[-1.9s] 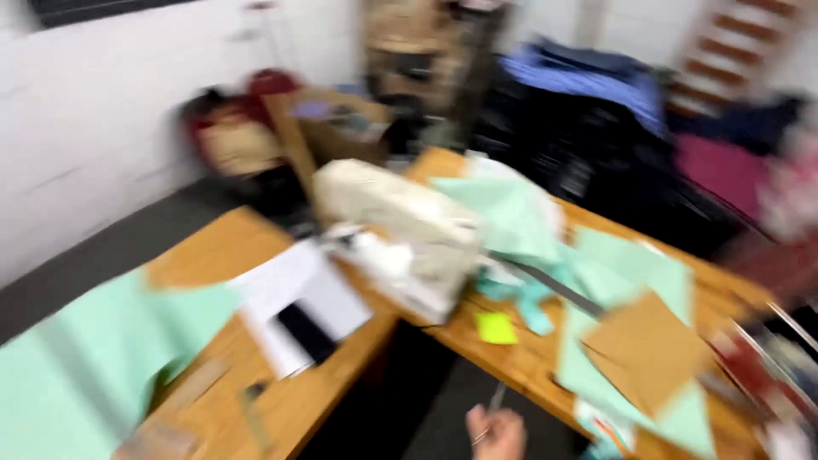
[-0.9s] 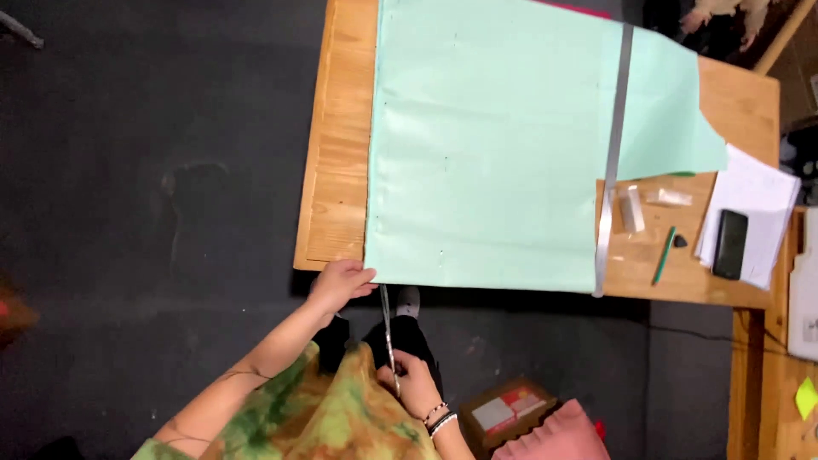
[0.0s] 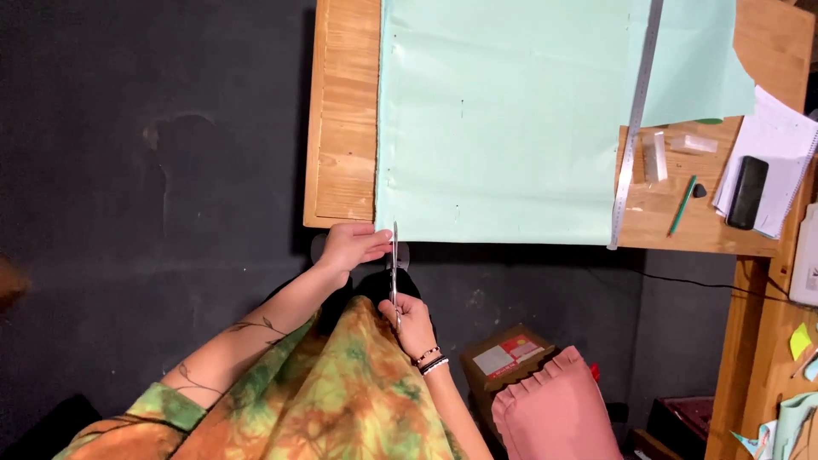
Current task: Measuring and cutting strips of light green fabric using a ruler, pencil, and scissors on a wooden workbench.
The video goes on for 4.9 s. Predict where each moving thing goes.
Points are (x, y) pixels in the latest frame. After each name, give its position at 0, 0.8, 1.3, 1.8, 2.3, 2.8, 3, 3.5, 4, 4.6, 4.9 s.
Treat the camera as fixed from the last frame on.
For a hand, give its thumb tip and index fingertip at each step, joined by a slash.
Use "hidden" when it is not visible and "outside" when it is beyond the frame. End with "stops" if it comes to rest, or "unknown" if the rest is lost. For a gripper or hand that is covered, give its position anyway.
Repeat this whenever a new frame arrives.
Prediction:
metal scissors: (395, 275) (393, 279) (395, 264) (396, 251) (396, 237) (396, 232) (397, 222) (396, 213) (394, 207) (395, 196) (396, 178)
large light green fabric sheet: (501, 118) (501, 130) (501, 132) (500, 130) (502, 128) (502, 118) (506, 120) (505, 125) (508, 119) (510, 103) (509, 97)
left hand: (394, 232)/(379, 231) (393, 236)/(379, 235) (393, 236)/(384, 237) (392, 238)/(382, 239) (390, 238)/(382, 239) (386, 241)/(381, 241) stops
right hand: (376, 301)/(389, 322) (372, 303)/(389, 323) (372, 288)/(389, 310) (372, 271)/(389, 301) (375, 255)/(387, 289) (374, 249)/(389, 280) (374, 241)/(388, 274) (375, 233)/(386, 262) (375, 224)/(383, 257) (372, 211)/(389, 243) (375, 193)/(386, 227)

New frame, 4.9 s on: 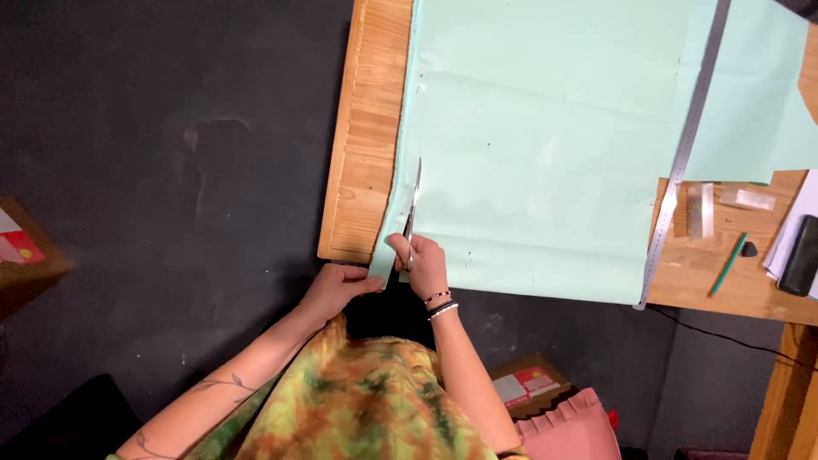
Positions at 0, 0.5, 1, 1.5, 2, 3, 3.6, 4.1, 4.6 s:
metal scissors: (412, 215) (415, 198) (416, 188) (416, 183) (419, 165) (424, 126) (427, 111) (426, 111) (422, 123)
large light green fabric sheet: (537, 143) (535, 143) (534, 135) (537, 134) (538, 135) (540, 124) (543, 121) (541, 116) (541, 135)
left hand: (390, 279)/(384, 278) (384, 280)/(379, 279) (383, 281)/(378, 279) (380, 282)/(376, 280) (380, 283)/(376, 281) (381, 286)/(376, 286) (372, 288)/(365, 285) (366, 267)/(357, 254) (422, 85)/(405, 89)
right hand: (389, 229)/(397, 263) (393, 213)/(400, 249) (393, 202)/(402, 238) (392, 194)/(403, 231) (397, 178)/(405, 215) (408, 138)/(411, 180) (410, 126)/(413, 168) (402, 127)/(412, 167) (401, 134)/(409, 167)

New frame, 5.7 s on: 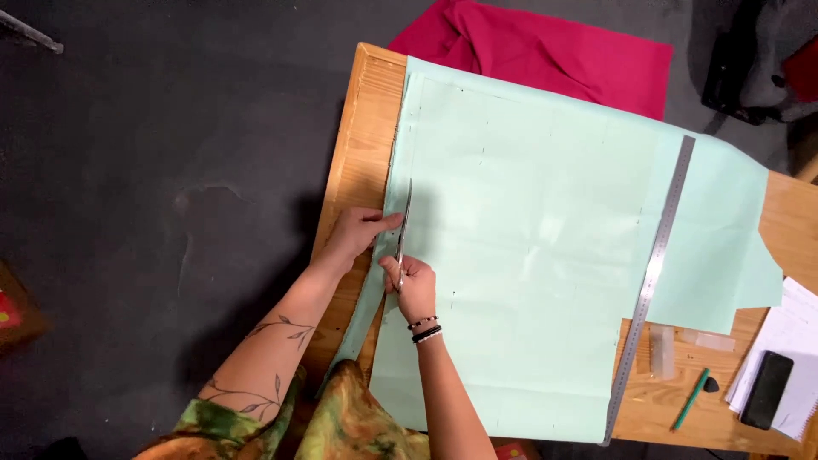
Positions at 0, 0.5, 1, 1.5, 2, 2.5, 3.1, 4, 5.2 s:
metal scissors: (403, 238) (407, 216) (405, 208) (409, 191) (409, 189) (412, 175) (416, 152) (416, 129) (421, 116)
large light green fabric sheet: (514, 256) (511, 253) (511, 254) (512, 253) (511, 252) (514, 246) (515, 241) (515, 237) (516, 244)
left hand: (404, 217)/(388, 221) (407, 219)/(385, 220) (392, 223)/(380, 223) (387, 224)/(384, 221) (414, 137)/(395, 139) (419, 132)/(402, 139) (416, 134)/(401, 140) (413, 138)/(399, 141) (415, 93)/(401, 97)
right hand: (379, 253)/(387, 287) (385, 236)/(391, 270) (383, 228)/(393, 261) (380, 217)/(392, 248) (384, 216)/(392, 244) (386, 202)/(396, 235) (392, 181)/(401, 216) (391, 161)/(401, 198) (399, 148)/(401, 185)

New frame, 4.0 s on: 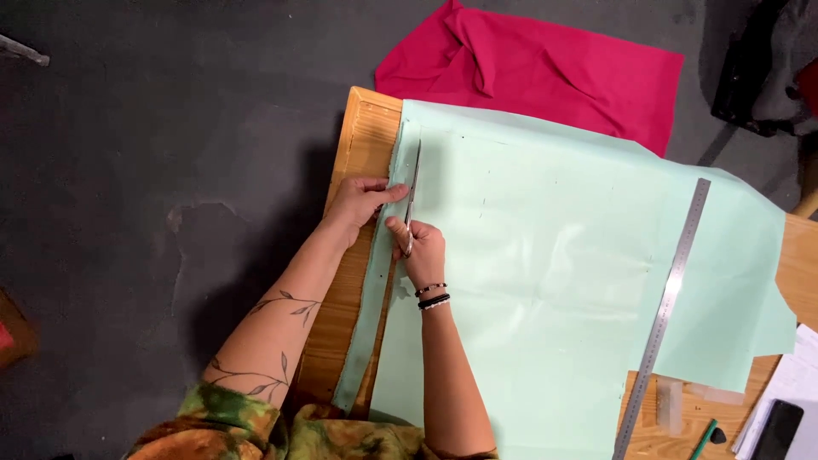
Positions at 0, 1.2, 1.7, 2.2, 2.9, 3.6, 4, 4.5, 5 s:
metal scissors: (412, 198) (416, 187) (417, 187) (414, 188) (414, 197) (454, 303) (460, 311) stops
large light green fabric sheet: (518, 296) (518, 294) (519, 293) (519, 296) (518, 296) (511, 329) (516, 317) (523, 292) (518, 306)
left hand: (410, 188)/(396, 187) (414, 132)/(399, 133) (414, 129)/(395, 129) (413, 133)/(398, 131) (409, 132)/(395, 132) (375, 233)/(367, 222) (379, 230)/(366, 220) (412, 165)/(396, 149) (384, 230)/(381, 227)
right hand: (386, 214)/(397, 252) (395, 201)/(397, 239) (390, 202)/(402, 239) (389, 202)/(398, 240) (390, 215)/(401, 250) (452, 346)/(478, 328) (437, 213)/(442, 198) (408, 157)/(412, 150) (418, 231)/(411, 235)

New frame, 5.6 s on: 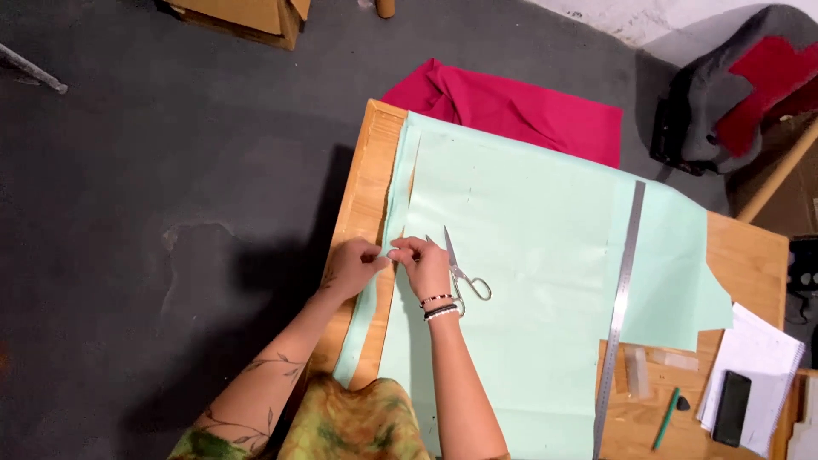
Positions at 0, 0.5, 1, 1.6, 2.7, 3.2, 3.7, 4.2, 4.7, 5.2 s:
small clear plastic pin box: (636, 372) (636, 372) (636, 372) (636, 372) (636, 372) (636, 372) (636, 372) (636, 372) (632, 378) (688, 405)
left hand: (388, 262)/(381, 253) (384, 256)/(381, 253) (388, 260)/(383, 251) (393, 258)/(387, 247) (347, 379)/(343, 381) (408, 429)/(409, 413) outside outside (630, 388)/(645, 384) (701, 421)/(701, 397)
right hand: (388, 256)/(391, 248) (392, 249)/(393, 246) (425, 247)/(421, 247) (398, 249)/(401, 250) (354, 380)/(357, 379) (417, 416)/(418, 412) outside outside outside (732, 422)/(727, 417)

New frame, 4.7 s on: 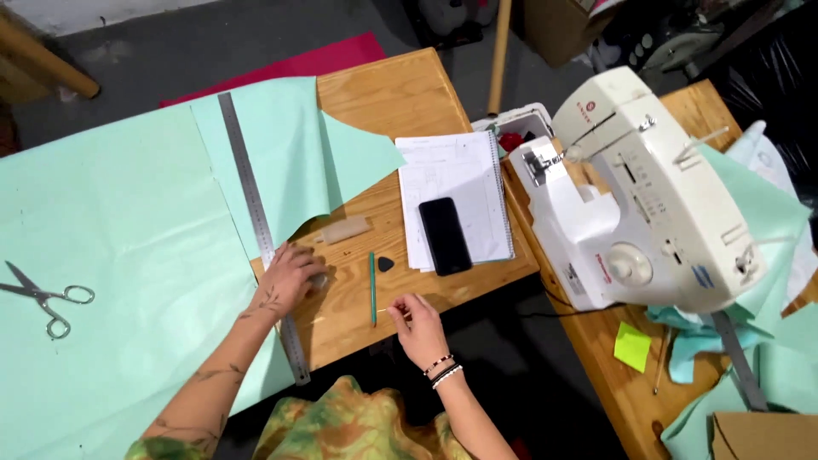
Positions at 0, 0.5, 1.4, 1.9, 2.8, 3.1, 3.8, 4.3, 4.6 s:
metal scissors: (45, 298) (45, 298) (45, 298) (45, 298) (45, 298) (45, 298) (48, 297) outside outside
small clear plastic pin box: (311, 275) (324, 270) (347, 238) (388, 209) (391, 216) stops
translucent pin box lid: (344, 230) (344, 230) (345, 220) (397, 198) (384, 212) stops
left hand: (313, 286)/(327, 272) (342, 277)/(328, 255) (357, 246)/(346, 224) (394, 218)/(388, 199) outside/(262, 456) outside outside outside outside
right hand: (390, 308)/(393, 309) (336, 262)/(333, 260) (369, 237)/(362, 218) (402, 219)/(417, 211) (323, 374)/(330, 373) (245, 390)/(255, 388) (88, 314)/(95, 305) outside outside

